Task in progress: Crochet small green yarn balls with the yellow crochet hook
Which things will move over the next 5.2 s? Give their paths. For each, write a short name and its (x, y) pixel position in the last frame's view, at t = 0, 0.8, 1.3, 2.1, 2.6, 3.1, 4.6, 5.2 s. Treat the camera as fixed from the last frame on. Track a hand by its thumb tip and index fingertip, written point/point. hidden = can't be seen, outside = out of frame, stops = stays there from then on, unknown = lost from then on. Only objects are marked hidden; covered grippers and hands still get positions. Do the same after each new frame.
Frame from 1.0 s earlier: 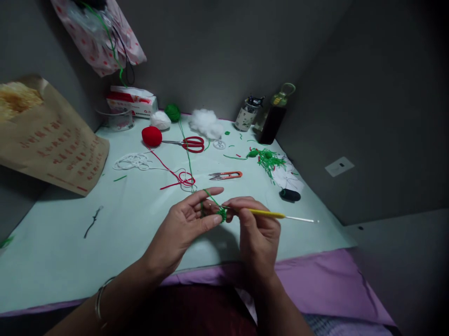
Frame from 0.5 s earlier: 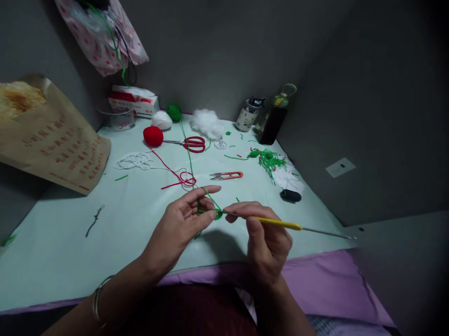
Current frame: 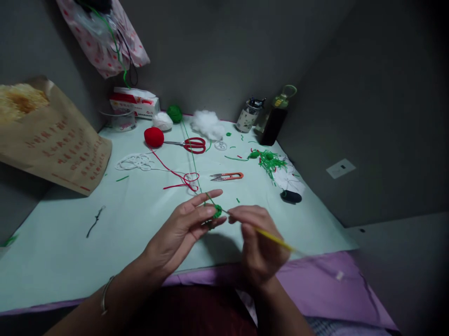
yellow crochet hook: (274, 239) (266, 219) (280, 223) (237, 266) (267, 227) (263, 216) (267, 251) (292, 225)
small green crochet piece: (217, 212) (222, 213) (220, 215) (222, 213) (222, 213) (226, 216) (221, 213) (223, 215)
left hand: (221, 208)/(223, 192) (225, 212)/(224, 192) (222, 211)/(222, 192) (224, 211)/(222, 187) (227, 215)/(225, 191) (228, 214)/(228, 194) (222, 211)/(221, 188) (226, 205)/(226, 186)
right hand: (239, 221)/(228, 214) (241, 210)/(232, 208) (251, 217)/(238, 214) (225, 233)/(216, 220) (234, 216)/(225, 211) (241, 208)/(233, 207) (238, 227)/(225, 218) (260, 215)/(250, 215)

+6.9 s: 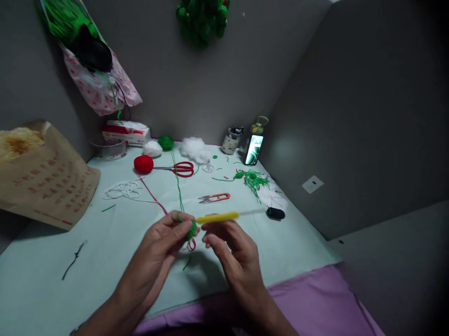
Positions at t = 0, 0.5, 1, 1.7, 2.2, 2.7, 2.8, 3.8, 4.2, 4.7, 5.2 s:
yellow crochet hook: (218, 217) (215, 216) (200, 209) (230, 250) (216, 226) (213, 223) (229, 243) (224, 240) (235, 238) (237, 228) (239, 295)
small green crochet piece: (192, 230) (189, 226) (168, 225) (197, 245) (190, 226) (187, 223) (196, 239) (201, 235) stops
left hand: (195, 217)/(193, 221) (192, 217)/(188, 219) (174, 214)/(171, 218) (203, 227)/(201, 233) (196, 215)/(190, 219) (195, 211)/(190, 212) (201, 218)/(198, 221) (201, 231)/(201, 210) (206, 236)/(200, 208) (201, 233)/(201, 214) (202, 235)/(202, 216)

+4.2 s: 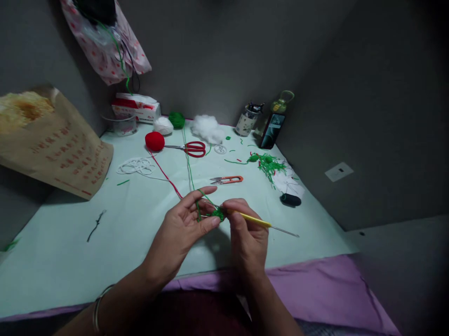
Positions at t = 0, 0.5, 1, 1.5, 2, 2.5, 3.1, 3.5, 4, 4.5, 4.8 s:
yellow crochet hook: (254, 220) (258, 210) (260, 276) (249, 276) (274, 234) (269, 231) (265, 221) (278, 220) (245, 242) (264, 216) (272, 216)
left hand: (222, 215)/(215, 187) (217, 212)/(217, 193) (218, 214)/(217, 195) (216, 212)/(215, 193) (216, 207)/(217, 190) (225, 216)/(224, 189) (226, 219)/(226, 193) (221, 206)/(223, 192) (223, 209)/(215, 182) (227, 216)/(224, 194) (224, 209)/(222, 192)
right hand: (230, 210)/(225, 204) (245, 207)/(234, 209) (228, 239)/(216, 228) (225, 233)/(215, 224) (243, 219)/(231, 217) (240, 220)/(229, 217) (236, 214)/(226, 214) (245, 213)/(234, 211) (229, 217)/(220, 210) (238, 208)/(230, 206) (250, 208)/(241, 206)

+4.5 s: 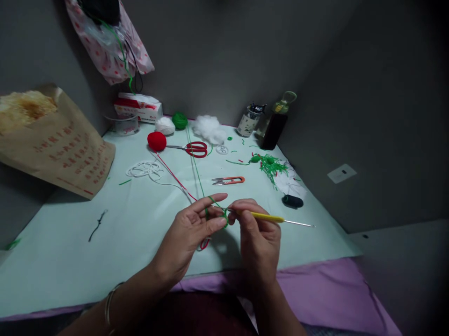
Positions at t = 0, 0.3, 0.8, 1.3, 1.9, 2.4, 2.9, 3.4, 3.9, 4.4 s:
yellow crochet hook: (267, 217) (275, 218) (280, 225) (275, 240) (270, 216) (283, 237) (269, 274) (262, 279) (279, 259) (280, 267)
small green crochet piece: (225, 218) (219, 219) (219, 222) (220, 229) (225, 223) (222, 225) (221, 223) (221, 218) stops
left hand: (230, 217)/(226, 195) (226, 210)/(224, 193) (226, 212)/(224, 193) (227, 219)/(216, 180) (225, 219)/(217, 187) (225, 218)/(221, 193) (222, 220)/(218, 192) (220, 216)/(221, 200) (214, 215)/(223, 198) (215, 215)/(221, 200)
right hand: (240, 210)/(233, 208) (253, 210)/(244, 207) (251, 215)/(241, 215) (241, 228)/(231, 227) (251, 212)/(241, 215) (253, 228)/(239, 226) (234, 243)/(224, 234) (232, 241)/(222, 231) (243, 234)/(230, 230) (241, 238)/(228, 234)

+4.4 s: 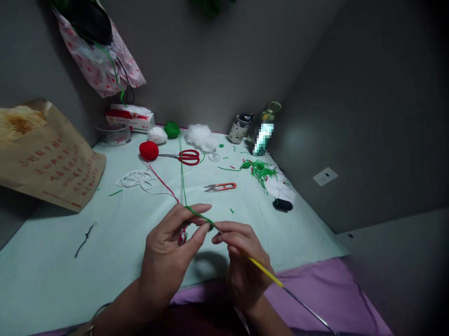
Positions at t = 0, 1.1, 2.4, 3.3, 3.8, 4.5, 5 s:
yellow crochet hook: (265, 271) (243, 282) (251, 229) (267, 232) (230, 278) (268, 227) (259, 242)
left hand: (205, 223)/(210, 207) (217, 226)/(220, 205) (218, 230)/(216, 201) (213, 227)/(215, 208) (215, 224)/(218, 205) (214, 224)/(216, 203) (218, 221)/(220, 203)
right hand: (230, 244)/(217, 241) (220, 243)/(211, 233) (228, 225)/(219, 225) (244, 227)/(231, 230) (218, 243)/(207, 234) (245, 223)/(235, 227) (230, 227)/(221, 221)

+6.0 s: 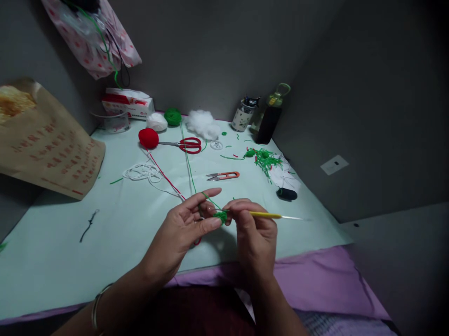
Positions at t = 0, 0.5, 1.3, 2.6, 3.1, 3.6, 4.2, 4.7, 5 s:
yellow crochet hook: (265, 215) (268, 210) (266, 221) (260, 209) (273, 218) (276, 220) (271, 216) (262, 206) (276, 222)
small green crochet piece: (221, 217) (217, 219) (217, 217) (220, 216) (215, 218) (212, 213) (216, 215) (222, 221) (218, 219)
left hand: (224, 218)/(219, 190) (219, 212)/(220, 192) (220, 212)/(220, 191) (221, 213)/(220, 191) (217, 211)/(218, 192) (214, 206)/(216, 189) (218, 210)/(219, 194) (220, 214)/(222, 195) (219, 214)/(220, 194)
right hand: (238, 209)/(231, 211) (251, 208)/(238, 211) (239, 212)/(229, 211) (240, 205)/(231, 205) (246, 214)/(233, 211) (247, 213)/(234, 212) (244, 211)/(233, 211) (251, 204)/(237, 207) (248, 217)/(235, 213)

